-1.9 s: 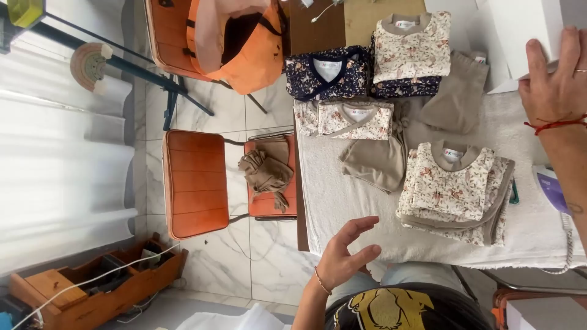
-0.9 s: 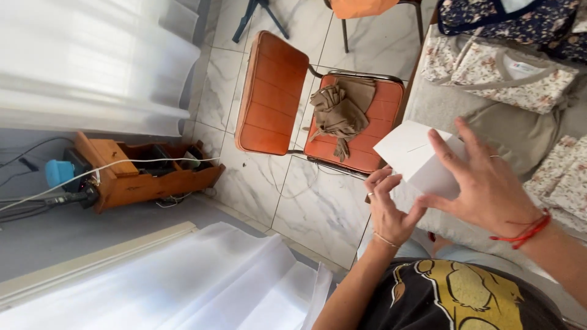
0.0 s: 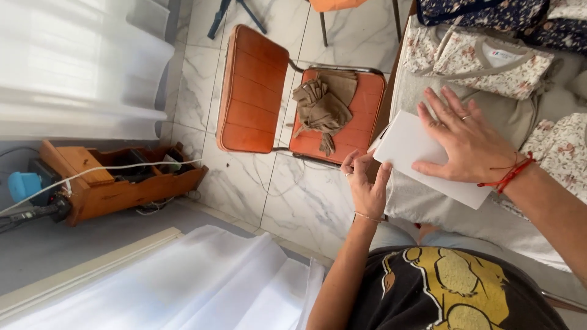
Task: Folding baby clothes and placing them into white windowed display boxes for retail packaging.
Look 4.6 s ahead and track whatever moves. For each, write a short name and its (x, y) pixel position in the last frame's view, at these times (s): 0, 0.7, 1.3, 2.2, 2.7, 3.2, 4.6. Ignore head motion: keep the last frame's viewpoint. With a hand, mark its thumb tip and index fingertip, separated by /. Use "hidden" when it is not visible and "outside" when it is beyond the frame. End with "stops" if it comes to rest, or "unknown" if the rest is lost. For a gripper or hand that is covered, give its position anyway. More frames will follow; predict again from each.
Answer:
white windowed display box: (429, 158) (429, 150) (442, 143) (473, 168) (482, 158) (470, 148) (469, 156)
left hand: (388, 165)/(376, 153) (388, 157)/(381, 152) (381, 165)/(376, 158) (370, 130)/(386, 132) (398, 134)/(389, 155) (418, 152)/(417, 150) (403, 149)/(389, 152)
right hand: (415, 167)/(419, 104) (418, 181)/(425, 124) (426, 140)/(455, 72) (472, 171)/(427, 98) (484, 50)/(471, 44) outside (501, 160)/(503, 156)

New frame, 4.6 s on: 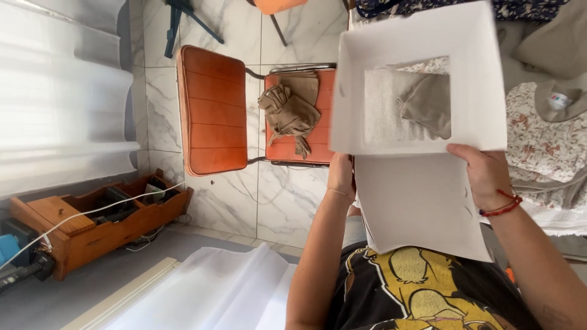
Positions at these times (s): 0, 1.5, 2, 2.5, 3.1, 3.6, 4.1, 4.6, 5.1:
white windowed display box: (417, 151) (416, 124) (410, 138) (416, 138) (417, 135) (424, 136) (416, 128) stops
cream floral crew-neck baby top: (548, 133) (576, 37) (569, 40) (569, 40) (569, 40) (569, 40) (569, 40) (569, 40) outside
folded floral blanket with logo label: hidden (531, 143) (532, 146) (504, 199) (401, 173) (406, 172) (405, 168) (415, 158) (415, 158)
left hand: (353, 158)/(341, 164) (359, 186)/(352, 160) (362, 195)/(352, 172) (361, 192)/(355, 172) (358, 189)/(353, 171) (362, 191)/(349, 168) (383, 165)/(381, 142) (415, 187)/(418, 174) (424, 187)/(429, 169)
right hand: (448, 148)/(451, 143) (566, 81)/(570, 72) (524, 141)/(560, 132) (550, 230)/(548, 207) (404, 170)/(402, 143) (409, 167)/(405, 155) (419, 174)/(407, 161) (521, 94)/(513, 92) (568, 58)/outside

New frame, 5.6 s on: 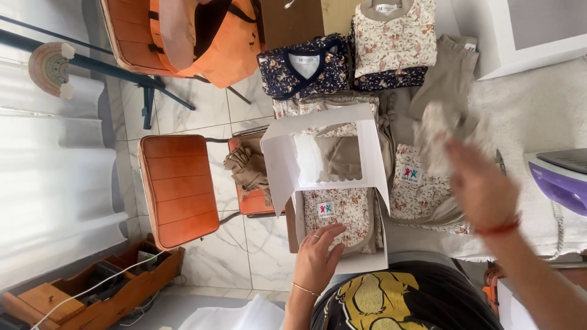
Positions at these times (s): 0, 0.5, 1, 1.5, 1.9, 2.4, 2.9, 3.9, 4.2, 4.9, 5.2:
cream floral crew-neck baby top: (445, 142) (434, 188) stops
folded taupe baby pants: (447, 73) (443, 80) (381, 245) (297, 310) (294, 305) (348, 277) (524, 64) (512, 35) stops
folded taupe baby pants: hidden hidden (439, 84) (439, 84) (439, 84) (439, 84) (439, 84) (453, 86) (502, 150) (389, 318) (373, 318)
left hand: (341, 244)/(344, 229) (341, 248)/(345, 232) (342, 245)/(408, 216) (342, 267)/(332, 264) (314, 289)/(313, 293) (353, 274)/(355, 249) (360, 250)/(343, 212) (335, 250)/(324, 226) (382, 273)/(391, 260) (384, 301)/(389, 282) (378, 323)/(369, 293)
right hand: (456, 161)/(447, 141) (443, 119)/(440, 103) (427, 211)/(424, 179) (351, 277)/(351, 268) (362, 285)/(372, 272) (380, 273)/(373, 250) (556, 50)/(582, 32) (456, 116)/(463, 119) (522, 154)/(545, 135) outside/(398, 325) (397, 300)/(398, 289)

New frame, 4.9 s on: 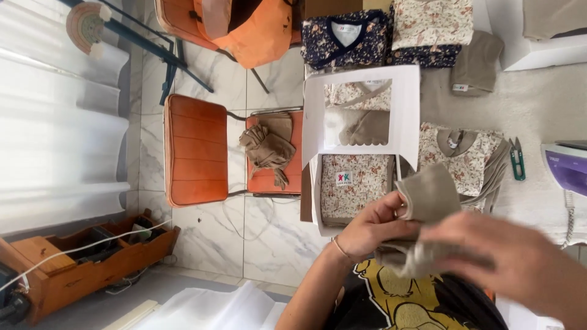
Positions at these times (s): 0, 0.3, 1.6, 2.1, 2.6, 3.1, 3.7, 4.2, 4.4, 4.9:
folded taupe baby pants: (427, 220) (415, 211) (363, 204) (332, 189) (335, 186) (339, 171) (335, 166) stops
cream floral wrap-neck bodysuit: (360, 94) (360, 94) (360, 94) (360, 94) (360, 94) (376, 92) (466, 166) (361, 187) (370, 183) (378, 172)
left hand: (414, 223)/(420, 207) (409, 238)/(402, 212) (362, 241)/(362, 208) (322, 212)/(317, 181) (341, 217)/(354, 180) (362, 207)/(360, 181) (429, 197)/(437, 180) (363, 213)/(361, 175) (372, 199)/(371, 178) (375, 182)/(366, 167)
right hand: (443, 276)/(427, 242) (429, 216)/(435, 199) (372, 208)/(384, 146) (344, 195)/(353, 163) (472, 137)/(466, 134) (394, 106)/(385, 92) (476, 194)/(472, 171) (446, 169)/(446, 162) (425, 126)/(423, 127) (407, 128)/(408, 131)

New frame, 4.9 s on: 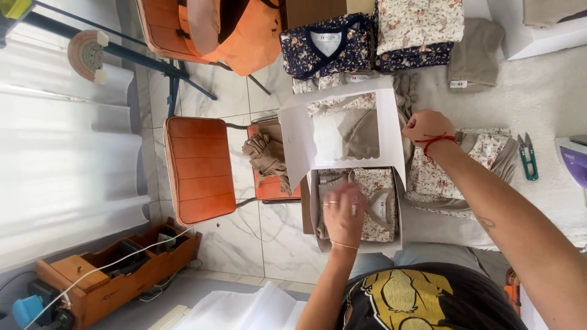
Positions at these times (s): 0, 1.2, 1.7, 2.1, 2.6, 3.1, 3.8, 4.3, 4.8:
white windowed display box: (349, 167) (349, 167) (349, 167) (349, 167) (349, 167) (349, 167) (349, 167) (349, 167) (350, 209)
cream floral crew-neck baby top: (459, 165) (459, 165) (459, 165) (459, 165) (453, 162) (441, 225) (342, 205) (343, 220) (343, 220)
taupe knotted baby hat: (367, 133) (386, 232) (357, 234) (355, 198) (352, 195) (344, 202) hidden hidden hidden
left hand: (370, 198)/(359, 184) (350, 230)/(341, 194) (331, 227)/(328, 215) (335, 206)/(341, 196) (394, 233)/(381, 187) (362, 269)/(394, 236) (331, 221)/(325, 194) (289, 192)/(279, 184) (294, 228)/(288, 181)
right hand: (406, 131)/(408, 134) (428, 241)/(426, 203) (378, 226)/(376, 222) (384, 195)/(376, 187) (440, 197)/(435, 167) (427, 266)/(435, 226) (368, 208)/(372, 182) (410, 199)/(424, 192) (391, 246)/(382, 185)

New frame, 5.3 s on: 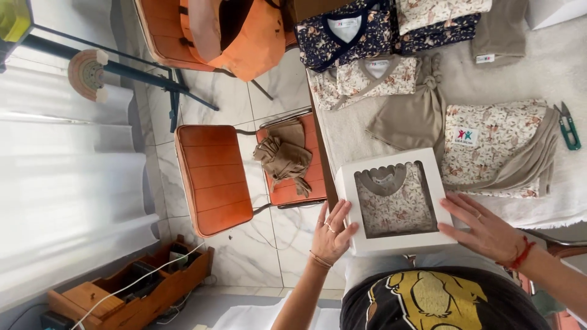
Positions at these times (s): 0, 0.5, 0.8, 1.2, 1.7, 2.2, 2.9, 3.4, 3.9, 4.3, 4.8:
white windowed display box: (393, 202) (391, 200) (396, 204) (391, 173) (388, 165) (385, 161) (384, 157) (398, 178) (388, 180) (393, 201) (393, 201)
left hand: (346, 222)/(357, 221) (358, 248)/(347, 224) (365, 251)/(343, 210) (382, 221)/(367, 239) (441, 163)/(440, 174) (438, 147)/(427, 172) (437, 137)/(427, 164) (383, 222)/(359, 207) (337, 203)/(316, 148) (346, 238)/(362, 243) (355, 244)/(366, 244)
right hand: (474, 222)/(440, 226) (468, 232)/(436, 238) (450, 253)/(459, 206) (450, 192)/(453, 140) (464, 154)/(459, 92) (437, 132)/(442, 87) (433, 126)/(440, 95) (475, 194)/(462, 148) (443, 203)/(435, 146) (459, 230)/(435, 242) (456, 237)/(429, 244)

